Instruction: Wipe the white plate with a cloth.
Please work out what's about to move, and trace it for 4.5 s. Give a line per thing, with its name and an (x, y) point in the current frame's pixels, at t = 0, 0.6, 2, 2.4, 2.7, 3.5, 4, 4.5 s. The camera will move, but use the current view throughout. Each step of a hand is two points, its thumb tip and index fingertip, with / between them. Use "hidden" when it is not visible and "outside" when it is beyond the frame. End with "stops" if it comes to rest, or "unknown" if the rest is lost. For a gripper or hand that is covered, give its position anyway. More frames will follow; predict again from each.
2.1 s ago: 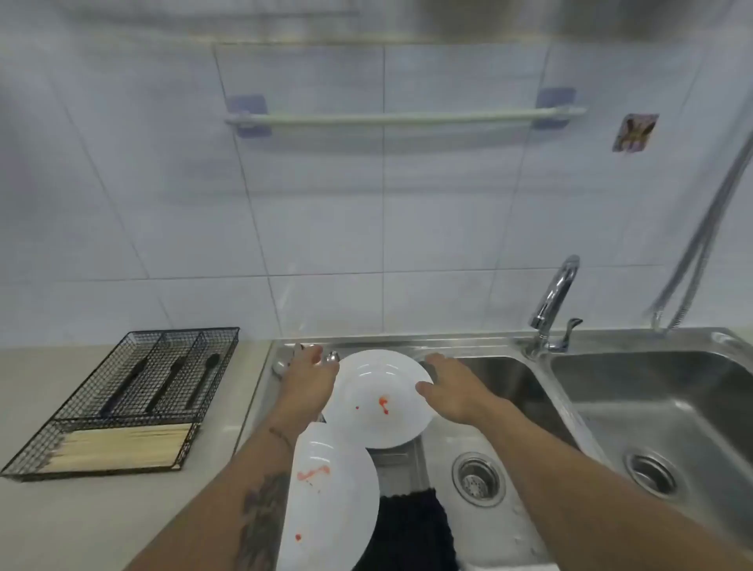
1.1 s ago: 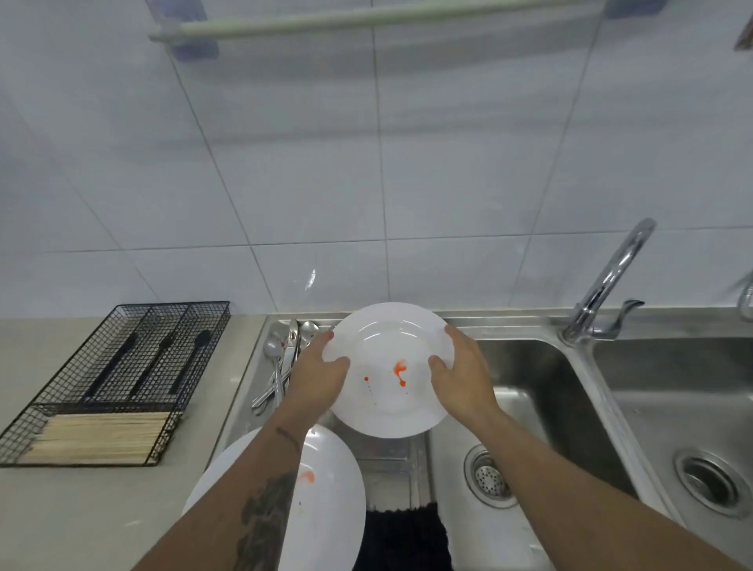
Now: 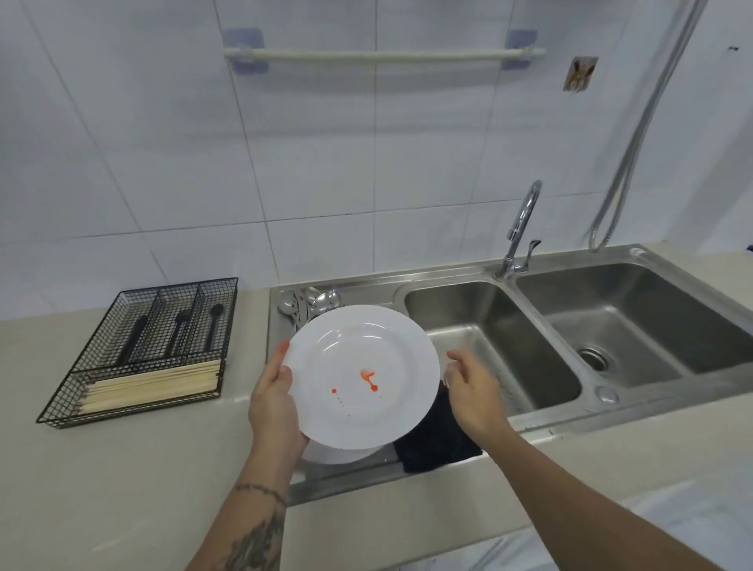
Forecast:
white plate: (361, 377) (357, 378) (453, 296) (465, 295) (465, 291) (472, 310) (487, 308) (467, 303)
black cloth: (433, 438) (443, 409) (445, 347) (448, 353) (447, 349) (448, 308) (430, 305) (412, 316)
left hand: (287, 370)/(287, 342) (286, 371)/(289, 341) (422, 269)/(426, 246) (445, 266)/(448, 244) (449, 260)/(452, 239) (421, 290)/(416, 268) (426, 282)/(422, 261) (399, 273)/(401, 253)
right hand: (449, 366)/(445, 352) (423, 443)/(421, 402) (477, 339)/(468, 335) (482, 339)/(472, 338) (482, 335)/(472, 334) (477, 311)/(470, 281) (472, 307)/(452, 279) (439, 320)/(429, 285)

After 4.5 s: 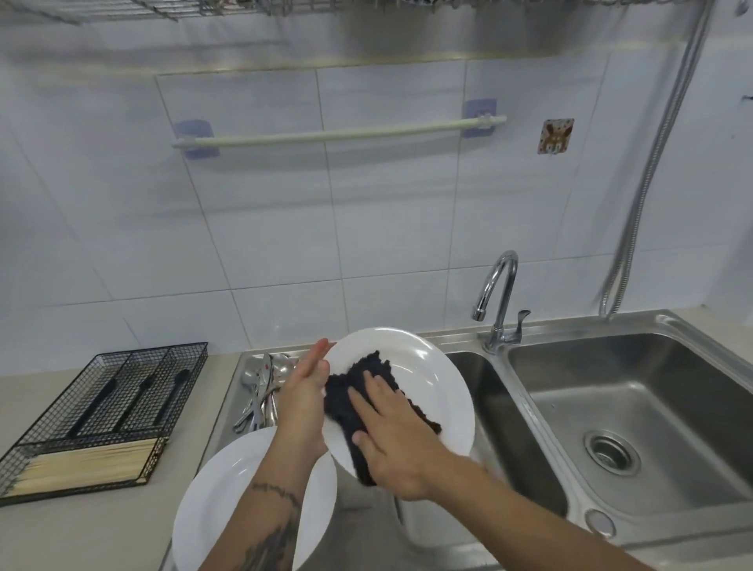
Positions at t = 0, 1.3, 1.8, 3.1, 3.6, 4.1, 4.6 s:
white plate: (397, 404) (355, 422) (344, 417) (331, 402) (354, 409) (312, 375) (301, 369)
black cloth: (359, 403) (344, 359) (357, 368) (349, 396) (345, 349) (328, 402) (335, 380)
left hand: (322, 364)/(328, 341) (282, 369)/(284, 340) (276, 367)/(279, 343) (258, 361)/(258, 338) (279, 358)/(285, 335) (248, 340)/(247, 319) (258, 370)/(265, 350)
right hand: (355, 427)/(355, 380) (335, 390)/(335, 340) (366, 390)/(362, 339) (347, 419)/(336, 367) (344, 365)/(344, 317) (329, 410)/(324, 370) (358, 401)/(336, 369)

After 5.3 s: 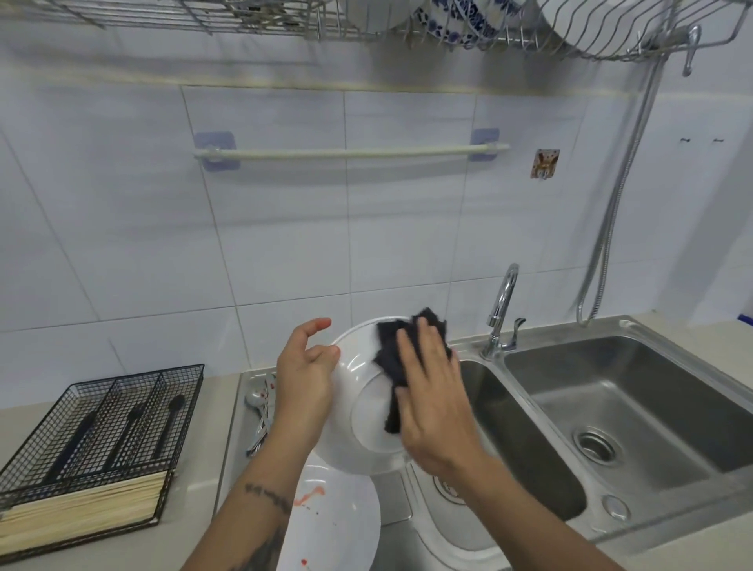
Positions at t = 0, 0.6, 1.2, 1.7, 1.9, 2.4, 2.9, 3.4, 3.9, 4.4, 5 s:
white plate: (379, 396) (381, 379) (414, 392) (395, 394) (383, 385) (402, 382) (367, 396) (344, 378) (332, 375) (366, 389) (325, 438)
black cloth: (407, 353) (434, 363) (387, 370) (392, 341) (417, 361) (393, 360) (384, 346) (366, 373) (367, 443) (343, 395) (327, 427)
left hand: (330, 350)/(332, 320) (317, 361)/(315, 341) (361, 377)/(357, 347) (336, 364)/(338, 339) (308, 364)/(307, 344) (344, 360)/(349, 337) (327, 356)/(326, 320) (317, 357)/(327, 325) (282, 377)/(253, 340) (293, 363)/(278, 333) (245, 422)/(231, 392)
right hand: (406, 386)/(406, 329) (438, 382)/(440, 333) (390, 390)/(381, 344) (394, 339)/(385, 306) (421, 356)/(419, 315) (390, 372)/(387, 327) (391, 338)/(385, 301) (377, 389)/(370, 363) (366, 420)/(343, 403) (353, 412)/(347, 364) (333, 450)/(315, 405)

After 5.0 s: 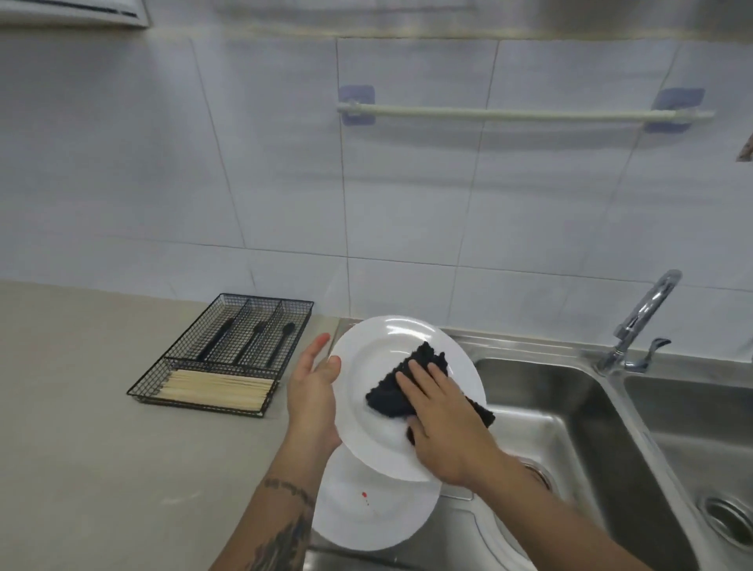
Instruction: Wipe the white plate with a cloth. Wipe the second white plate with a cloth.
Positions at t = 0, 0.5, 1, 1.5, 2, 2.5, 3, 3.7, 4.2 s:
white plate: (404, 397) (298, 428) (220, 480) (213, 493) (207, 499) (237, 436) stops
white plate: (371, 500) (371, 500) (371, 500) (371, 500) (371, 500) (360, 467) (353, 461) (431, 396) (536, 374)
black cloth: (408, 387) (314, 432) (258, 464) (259, 466) (282, 441) (394, 449) (412, 465) (441, 432) (526, 422)
left hand: (338, 359)/(332, 331) (220, 410)/(215, 382) (133, 470)/(133, 443) (121, 488)/(122, 460) (111, 469)/(122, 450) (313, 457)/(308, 423) (294, 446)/(280, 415) (377, 376)/(369, 341) (520, 351)/(527, 309)
right hand: (409, 410)/(401, 364) (330, 446)/(297, 410) (282, 502)/(256, 443) (281, 484)/(258, 439) (301, 456)/(286, 413) (419, 476)/(401, 426) (439, 479)/(414, 439) (453, 445)/(432, 417) (536, 433)/(522, 401)

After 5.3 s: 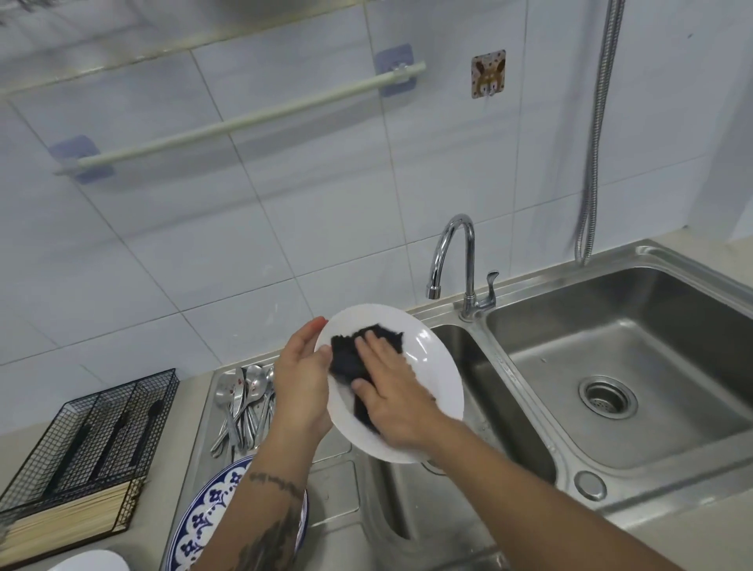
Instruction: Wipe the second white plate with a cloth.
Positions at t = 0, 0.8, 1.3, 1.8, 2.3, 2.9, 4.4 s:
white plate: (388, 383) (331, 396) (268, 402) (316, 414) (306, 385) (328, 402) (304, 390)
black cloth: (359, 360) (333, 364) (324, 357) (292, 376) (280, 386) (324, 338) (358, 341)
left hand: (327, 353)/(327, 322) (267, 371)/(253, 338) (216, 373)/(201, 343) (266, 367)/(266, 340) (259, 346)/(264, 327) (289, 342)/(290, 322) (287, 370)/(285, 337)
right hand: (357, 378)/(361, 336) (341, 391)/(332, 343) (333, 382)/(327, 332) (293, 401)/(290, 349) (292, 407)/(264, 366) (321, 352)/(323, 311) (384, 358)/(355, 326)

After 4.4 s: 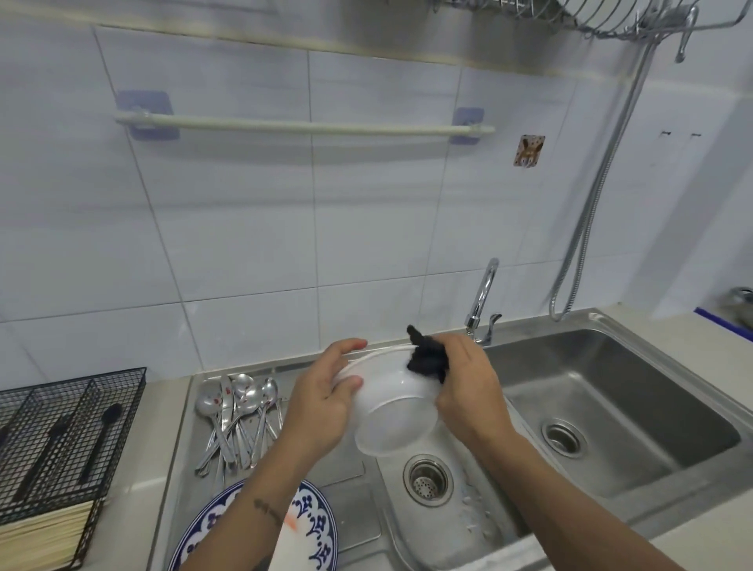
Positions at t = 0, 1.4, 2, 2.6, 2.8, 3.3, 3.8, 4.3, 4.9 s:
white plate: (394, 398) (407, 361) (398, 390) (371, 395) (364, 378) (354, 382) (374, 411) (330, 455) outside
black cloth: (427, 357) (411, 364) (405, 322) (427, 370) (394, 369) (392, 428) (350, 415) (317, 444) (247, 559)
left hand: (354, 377)/(369, 342) (357, 341)/(352, 322) (351, 349)/(348, 327) (338, 339)/(347, 315) (321, 348)/(334, 328) (303, 378)/(278, 336) (310, 365)/(302, 339) (249, 429)/(241, 393) outside
right hand: (451, 376)/(427, 342) (394, 392)/(384, 344) (405, 332)/(397, 295) (426, 347)/(412, 338) (408, 376)/(389, 355) (393, 427)/(374, 407) (340, 444)/(333, 389) (321, 466)/(302, 416) (271, 552)/(209, 536)

